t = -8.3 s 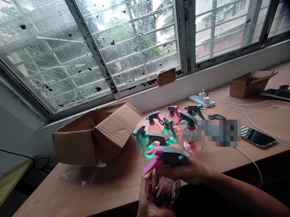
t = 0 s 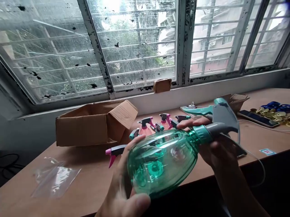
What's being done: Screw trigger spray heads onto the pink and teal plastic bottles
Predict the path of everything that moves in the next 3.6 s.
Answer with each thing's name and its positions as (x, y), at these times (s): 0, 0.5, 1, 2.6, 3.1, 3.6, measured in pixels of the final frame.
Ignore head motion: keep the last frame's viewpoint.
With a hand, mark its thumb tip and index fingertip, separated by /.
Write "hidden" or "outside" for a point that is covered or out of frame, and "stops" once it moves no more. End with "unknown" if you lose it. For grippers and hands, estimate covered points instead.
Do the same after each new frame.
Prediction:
teal plastic bottle: (162, 163) (153, 165) (154, 173) (161, 165) (157, 172) (153, 181)
teal and grey spray head: (218, 119) (217, 133) (220, 138) (218, 129) (220, 128) (211, 144)
left hand: (147, 200)/(143, 138) (120, 175)/(139, 136) (108, 155)/(150, 156) (165, 216)/(143, 141) unknown
right hand: (209, 140)/(194, 124) (204, 156)/(189, 135) (197, 170)/(182, 148) (210, 159)/(194, 137) (219, 152)/(197, 129) (202, 193)/(182, 150)

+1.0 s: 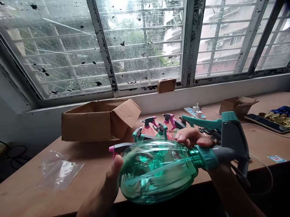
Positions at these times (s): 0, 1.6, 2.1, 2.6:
teal plastic bottle: (158, 171) (164, 163) (160, 171) (156, 179)
teal and grey spray head: (229, 140) (227, 130) (229, 129) (219, 145)
left hand: (113, 151)/(153, 154) (167, 215)/(147, 139) unknown
right hand: (202, 172)/(187, 148) (217, 160)/(200, 137) (228, 154)/(203, 129) (208, 195)/(188, 150)

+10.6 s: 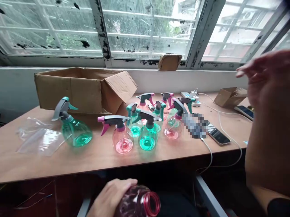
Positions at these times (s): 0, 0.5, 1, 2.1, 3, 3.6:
pink plastic bottle: hidden (149, 197) (145, 190) (171, 148) stops
pink and grey spray head: hidden hidden (176, 89) (249, 73) (206, 96) (178, 130)

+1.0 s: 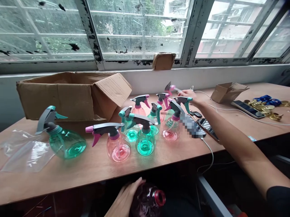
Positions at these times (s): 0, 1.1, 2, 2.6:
pink plastic bottle: (146, 201) (170, 152) (171, 153) (172, 154)
pink and grey spray head: (172, 89) (252, 68) (204, 96) (176, 134)
left hand: (142, 214)/(140, 177) (173, 172)/(167, 138) (173, 171)/(167, 138) (176, 173)/(169, 137)
right hand: (182, 82)/(182, 84) (276, 81)/(228, 86) (204, 110)/(189, 105) (181, 143)/(166, 135)

